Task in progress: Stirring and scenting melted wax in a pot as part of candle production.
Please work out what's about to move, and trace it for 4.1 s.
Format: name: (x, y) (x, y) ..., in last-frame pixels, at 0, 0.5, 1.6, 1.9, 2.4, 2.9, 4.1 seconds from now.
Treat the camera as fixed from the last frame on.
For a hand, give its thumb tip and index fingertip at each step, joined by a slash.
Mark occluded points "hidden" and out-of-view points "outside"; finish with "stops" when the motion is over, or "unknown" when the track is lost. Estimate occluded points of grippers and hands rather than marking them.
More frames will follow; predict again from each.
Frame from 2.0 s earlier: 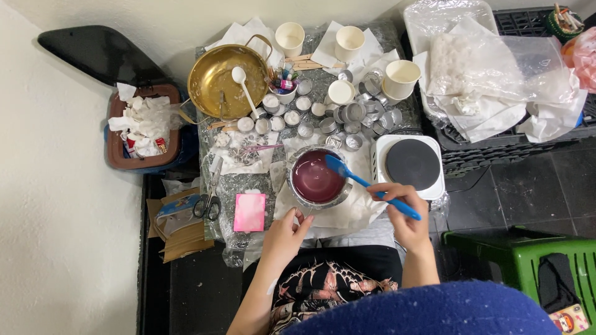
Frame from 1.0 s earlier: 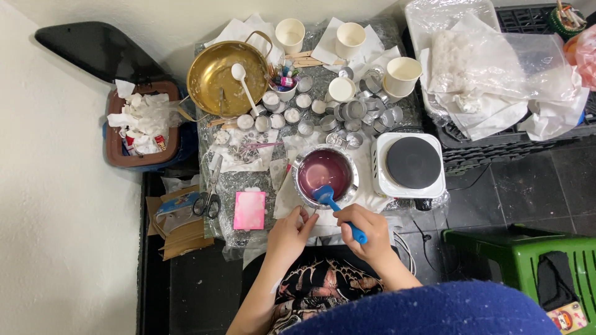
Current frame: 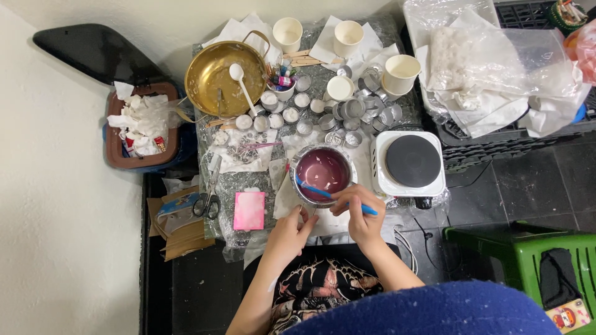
blue silicone spatula: (335, 197) (343, 178) (347, 196) (351, 202) (354, 208) (366, 184) (366, 188)
left hand: (317, 217)/(305, 222) (316, 218)/(306, 224) (315, 217)/(304, 224) (314, 217)/(302, 223) (314, 216)/(301, 222) (311, 216)/(297, 220) (305, 212)/(291, 217)
right hand: (351, 194)/(336, 201) (372, 171)/(353, 180) (346, 220)/(351, 217) (346, 226)/(353, 221) (358, 228)/(360, 226) (372, 206)/(369, 198) (369, 206)/(373, 201)

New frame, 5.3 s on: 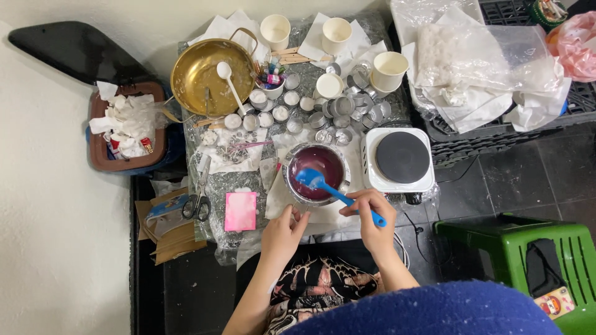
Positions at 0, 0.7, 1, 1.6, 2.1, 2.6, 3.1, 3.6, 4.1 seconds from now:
blue silicone spatula: (341, 196) (352, 196) (344, 200) (350, 198) (346, 195) (345, 188) (336, 186) (334, 186) (340, 188)
right hand: (361, 198)/(354, 207) (362, 200)/(358, 210) (355, 202)/(352, 211) (361, 191)/(358, 208) (357, 191)/(350, 205) (359, 188)/(364, 179) (363, 184)/(335, 200) (333, 181)/(338, 178) (343, 184)/(343, 192)

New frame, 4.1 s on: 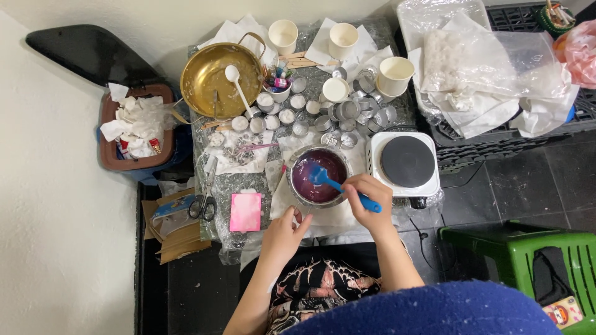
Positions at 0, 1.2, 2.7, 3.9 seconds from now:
blue silicone spatula: (344, 190) (347, 188) (352, 201) (355, 192)
right hand: (347, 186)/(347, 194) (352, 189)/(352, 189) (358, 202)/(355, 209) (365, 189)/(357, 199)

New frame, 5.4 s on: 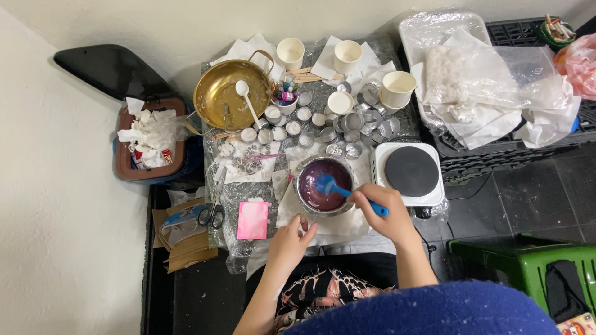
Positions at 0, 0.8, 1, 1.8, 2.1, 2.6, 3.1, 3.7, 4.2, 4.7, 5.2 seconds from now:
left hand: (317, 226)/(304, 230) (318, 225)/(304, 230) (318, 225)/(303, 229) (318, 225)/(304, 229) (318, 225)/(304, 229) (318, 225)/(304, 229) (318, 225)/(304, 229) (318, 225)/(304, 229) (319, 226)/(309, 228) (329, 235)/(325, 228) (326, 230)/(324, 226)
right hand: (360, 193)/(355, 197) (370, 183)/(363, 196) (366, 187)/(360, 200) (364, 183)/(359, 198) (372, 180)/(362, 196) (366, 190)/(362, 203) (361, 189)/(354, 202) (360, 187)/(353, 198) (357, 193)/(352, 198) (360, 211)/(374, 198) (367, 218)/(381, 203)

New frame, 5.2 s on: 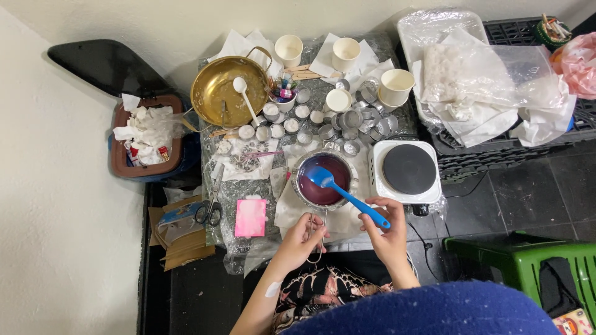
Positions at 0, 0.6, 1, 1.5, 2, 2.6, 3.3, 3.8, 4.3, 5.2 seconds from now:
blue silicone spatula: (348, 196) (356, 191) (353, 191) (348, 191) (348, 191) (349, 188) (360, 187) (344, 187) (355, 179) (352, 187)
small steel melting pot with wire handle: (324, 180) (323, 181) (323, 179) (319, 181) (319, 181) (319, 181) (320, 179) (320, 177) (317, 167) (322, 170)
left hand: (323, 229)/(321, 225) (329, 234)/(328, 227) (323, 233)/(323, 225) (261, 200)/(260, 196) (284, 190)/(280, 190) (291, 206)/(288, 203) (330, 222)/(334, 228) (321, 217)/(325, 221) (319, 205)/(320, 211) (323, 210)/(324, 214)
right hand: (364, 217)/(378, 202) (381, 205)/(387, 190) (377, 214)/(396, 187) (343, 198)/(351, 177) (329, 205)/(328, 184) (378, 205)/(377, 192) (378, 192)/(381, 189) (355, 189)/(356, 186) (366, 190)/(365, 182) (371, 194)/(371, 190)

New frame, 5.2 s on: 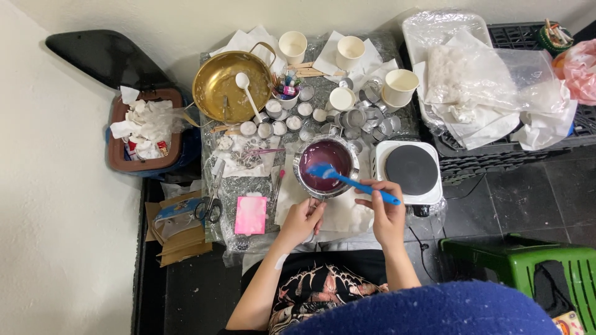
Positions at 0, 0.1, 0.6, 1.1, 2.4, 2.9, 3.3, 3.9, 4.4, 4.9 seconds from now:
blue silicone spatula: (354, 184) (359, 178) (370, 186) (364, 186) (370, 183) (359, 187) (350, 183) (366, 182) (331, 180) (358, 178)
right hand: (374, 192)/(373, 188) (379, 192)/(380, 186) (386, 209)/(382, 202) (375, 206)/(371, 199) (384, 205)/(385, 197) (366, 207)/(362, 196) (367, 197)/(369, 189) (372, 198)/(374, 193) (343, 196)/(345, 191) (367, 190)/(372, 187)

